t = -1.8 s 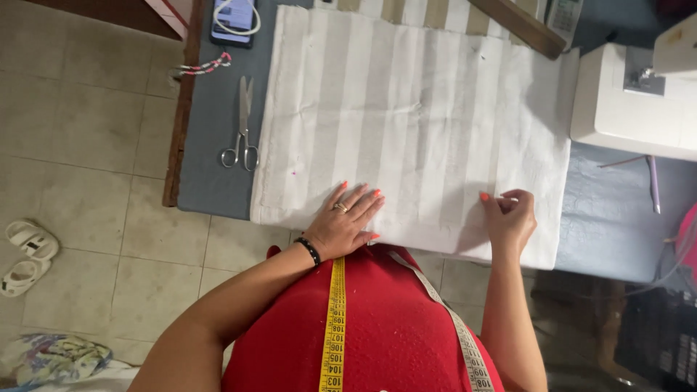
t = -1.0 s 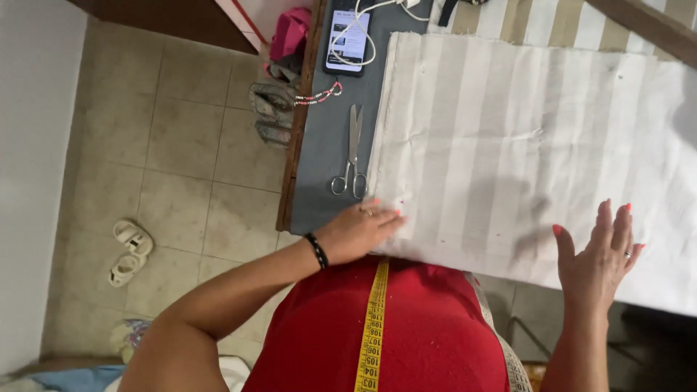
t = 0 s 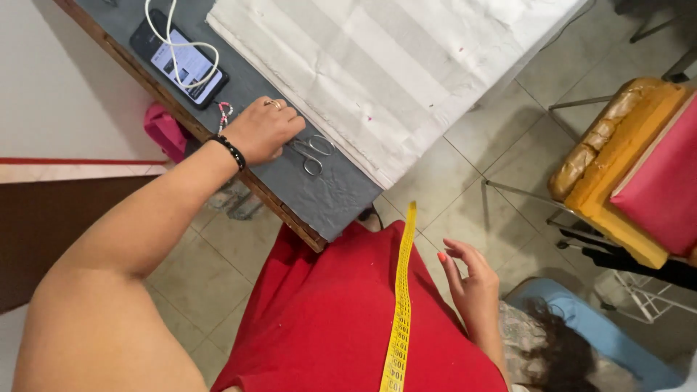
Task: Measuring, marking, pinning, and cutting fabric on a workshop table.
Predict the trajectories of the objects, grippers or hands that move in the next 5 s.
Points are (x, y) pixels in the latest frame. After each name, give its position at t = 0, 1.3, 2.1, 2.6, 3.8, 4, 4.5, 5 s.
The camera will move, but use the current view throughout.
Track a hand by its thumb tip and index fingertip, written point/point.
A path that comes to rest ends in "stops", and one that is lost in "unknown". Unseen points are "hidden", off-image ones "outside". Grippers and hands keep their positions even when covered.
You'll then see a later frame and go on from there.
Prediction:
silver metal scissors: (292, 142) (346, 224) (344, 213) (345, 212) (351, 193) stops
left hand: (278, 138)/(286, 135) (355, 146)/(361, 138) (358, 144)/(365, 138) (338, 150)/(346, 155) (366, 144)/(349, 161) stops
right hand: (443, 258)/(445, 245) (327, 232)/(311, 236) (321, 219)/(311, 229) (320, 215)/(312, 225) (322, 195)/(312, 211) (326, 191)/(316, 208) (327, 183)/(318, 203) (326, 187)/(318, 209)

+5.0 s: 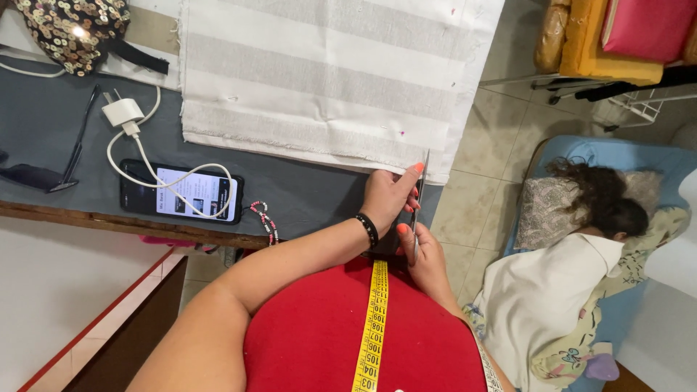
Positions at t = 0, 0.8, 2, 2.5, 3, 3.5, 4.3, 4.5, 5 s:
silver metal scissors: (419, 205) (418, 201) (422, 189) (425, 184) (425, 178) (427, 173) (434, 153) (437, 143) (436, 142)
left hand: (419, 168)/(415, 196) (419, 168)/(412, 196) (398, 196)/(400, 186) (409, 162)/(423, 149) stops
right hand: (401, 223)/(400, 243) (402, 215)/(400, 239) (408, 206)/(404, 230) (415, 200)/(408, 224) (409, 192)/(407, 218) (414, 186)/(411, 212) (420, 166)/(415, 192) (423, 155)/(414, 178) (424, 151)/(417, 181)

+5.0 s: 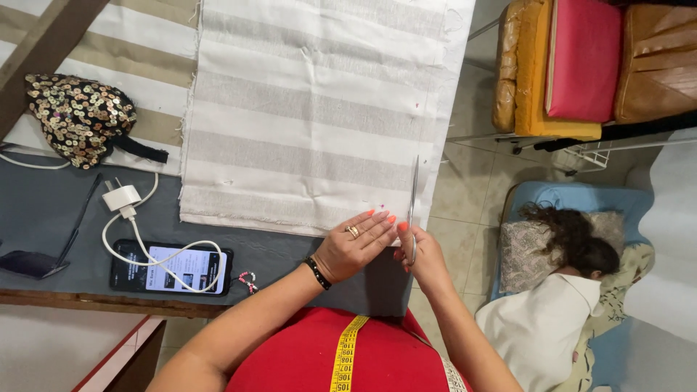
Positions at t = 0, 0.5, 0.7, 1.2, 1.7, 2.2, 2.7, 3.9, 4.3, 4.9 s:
silver metal scissors: (412, 209) (413, 198) (414, 196) (419, 185) (422, 168) (427, 155) (424, 153) (430, 120) (431, 118) (436, 107)
right hand: (401, 218)/(397, 244) (400, 209)/(397, 234) (403, 207)/(399, 234) (405, 193)/(403, 222) (410, 175)/(403, 203) (415, 161)/(417, 196) (410, 160)/(415, 199) (418, 126)/(422, 165) (419, 124)/(424, 161) (422, 112)/(427, 152)

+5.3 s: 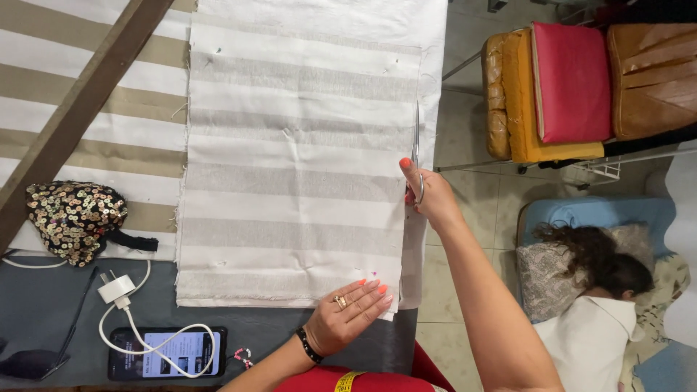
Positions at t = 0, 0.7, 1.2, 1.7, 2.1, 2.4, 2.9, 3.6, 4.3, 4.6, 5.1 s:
silver metal scissors: (416, 154) (422, 137) (424, 120) (425, 103) (424, 100) (428, 89) (426, 86) (459, 219) (413, 371) (414, 355) (410, 361)
left hand: (380, 305)/(389, 300) (384, 303)/(394, 298) (385, 304)/(394, 298) (385, 305)/(394, 297) (385, 304)/(393, 297) (384, 303)/(392, 296) (384, 303)/(393, 296) (359, 295)/(366, 279) (390, 322)/(395, 309) (390, 319)/(393, 305) (388, 315)/(395, 301)
right hand: (402, 159)/(415, 194) (407, 141)/(419, 180) (409, 122)/(419, 161) (411, 105)/(419, 144) (410, 101)/(420, 143) (413, 85)/(420, 131) (411, 80)/(421, 127) (447, 231)/(454, 259) (410, 391)/outside (407, 374)/(404, 391) (414, 378)/outside

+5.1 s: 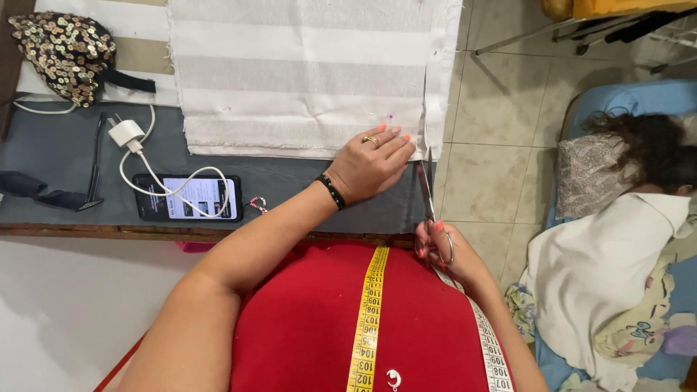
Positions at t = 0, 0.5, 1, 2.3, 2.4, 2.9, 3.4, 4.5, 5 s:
silver metal scissors: (430, 207) (422, 191) (421, 191) (421, 181) (423, 178) (422, 160) (424, 153) (429, 126) (428, 111)
left hand: (407, 160)/(416, 143) (411, 154)/(412, 151) (410, 152)/(407, 150) (407, 154)/(408, 149) (408, 154)/(408, 149) (408, 154)/(407, 149) (411, 132)/(417, 113) (410, 68)/(417, 26) (411, 68)/(418, 26)
right hand: (433, 219)/(419, 245) (406, 211)/(410, 229) (403, 211)/(409, 236) (404, 195)/(409, 224) (406, 191)/(411, 219) (404, 173)/(410, 204) (410, 161)/(413, 190) (411, 141)/(416, 177) (414, 124)/(417, 163)

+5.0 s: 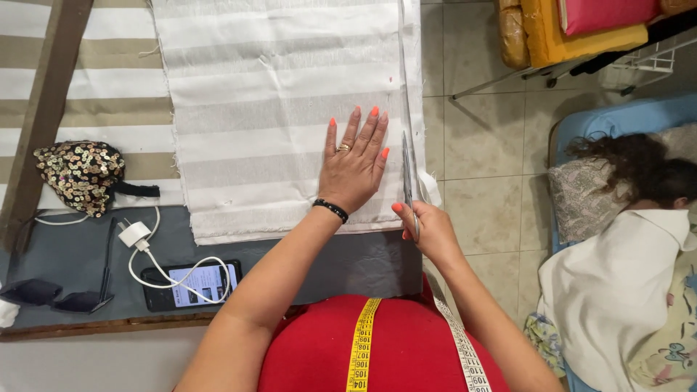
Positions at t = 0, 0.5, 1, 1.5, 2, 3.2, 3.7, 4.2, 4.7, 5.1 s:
silver metal scissors: (408, 185) (408, 171) (406, 158) (408, 148) (407, 133) (403, 102) (400, 88) (401, 77) (401, 72) (397, 54)
left hand: (387, 151)/(388, 117) (386, 152)/(387, 116) (387, 151)/(388, 115) (387, 151)/(388, 115) (386, 151)/(387, 115) (385, 151)/(386, 115) (383, 151)/(384, 116) (382, 141)/(385, 106) (390, 16)/outside (387, 14)/outside
right hand: (397, 199)/(405, 231) (394, 184)/(403, 216) (393, 172)/(403, 205) (392, 159)/(401, 194) (390, 142)/(401, 179) (386, 104)/(397, 146) (384, 90)/(394, 133) (386, 79)/(394, 123) (386, 69)/(392, 113) (381, 51)/(388, 98)

